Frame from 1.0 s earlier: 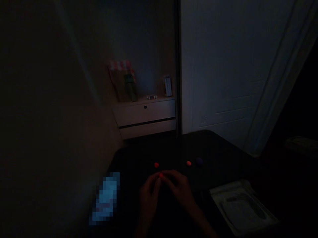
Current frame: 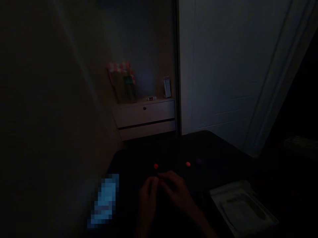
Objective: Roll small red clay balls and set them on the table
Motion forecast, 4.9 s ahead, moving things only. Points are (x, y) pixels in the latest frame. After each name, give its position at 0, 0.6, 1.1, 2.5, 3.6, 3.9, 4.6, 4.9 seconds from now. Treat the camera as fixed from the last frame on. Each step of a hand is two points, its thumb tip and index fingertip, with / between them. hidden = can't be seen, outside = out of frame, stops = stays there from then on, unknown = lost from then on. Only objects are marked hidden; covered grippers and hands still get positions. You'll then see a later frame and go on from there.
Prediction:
left hand: (157, 178)/(160, 182) (159, 178)/(161, 179) (158, 178)/(161, 180) (158, 177)/(160, 177) (160, 178)/(156, 180) (159, 179)/(155, 180) (159, 178)/(159, 175) (162, 181)/(158, 176)
right hand: (161, 182)/(157, 176) (161, 181)/(161, 179) (161, 183)/(157, 177) (161, 184)/(157, 175) (166, 178)/(160, 173) (164, 180)/(158, 174) (167, 172)/(163, 169) (164, 175)/(163, 171)

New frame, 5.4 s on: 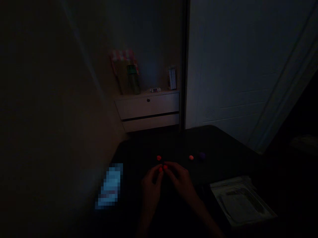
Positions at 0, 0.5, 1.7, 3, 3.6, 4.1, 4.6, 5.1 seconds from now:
left hand: (162, 171)/(162, 166) (164, 171)/(164, 166) (162, 171)/(162, 170) (162, 172)/(163, 172) (163, 171)/(161, 168) (163, 171)/(163, 169) stops

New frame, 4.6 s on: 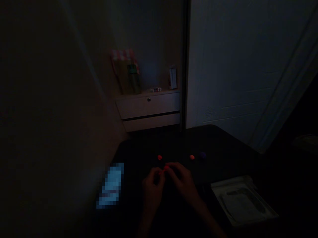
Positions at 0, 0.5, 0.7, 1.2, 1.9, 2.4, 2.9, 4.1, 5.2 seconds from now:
left hand: (163, 172)/(163, 173) (164, 171)/(164, 171) (163, 172)/(164, 172) (159, 170)/(161, 167) (158, 169)/(160, 168) (160, 169)/(161, 171) (164, 171)/(165, 166) (164, 171)/(165, 170) (166, 171)/(164, 172)

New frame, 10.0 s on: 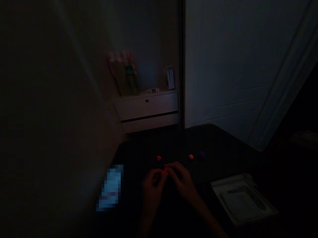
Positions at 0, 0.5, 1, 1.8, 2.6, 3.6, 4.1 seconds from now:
left hand: (166, 173)/(164, 173) (167, 174)/(164, 173) (160, 170)/(162, 168) (163, 172)/(162, 171) stops

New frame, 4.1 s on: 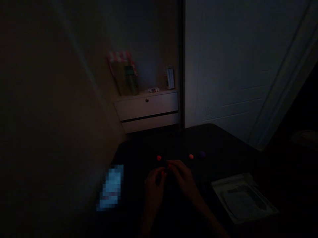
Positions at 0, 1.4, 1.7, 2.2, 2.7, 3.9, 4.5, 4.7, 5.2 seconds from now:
red clay piece: (169, 165) (169, 165) (171, 166) (167, 165) (166, 168) (166, 172) (171, 166) (169, 168) (167, 171)
right hand: (171, 166)/(166, 162) (171, 165)/(168, 164) (174, 163)/(168, 161) (169, 167)/(166, 163) (167, 169)/(165, 166) (165, 172)/(163, 170) (171, 166)/(169, 165) (170, 167)/(165, 165) (166, 172)/(163, 170)

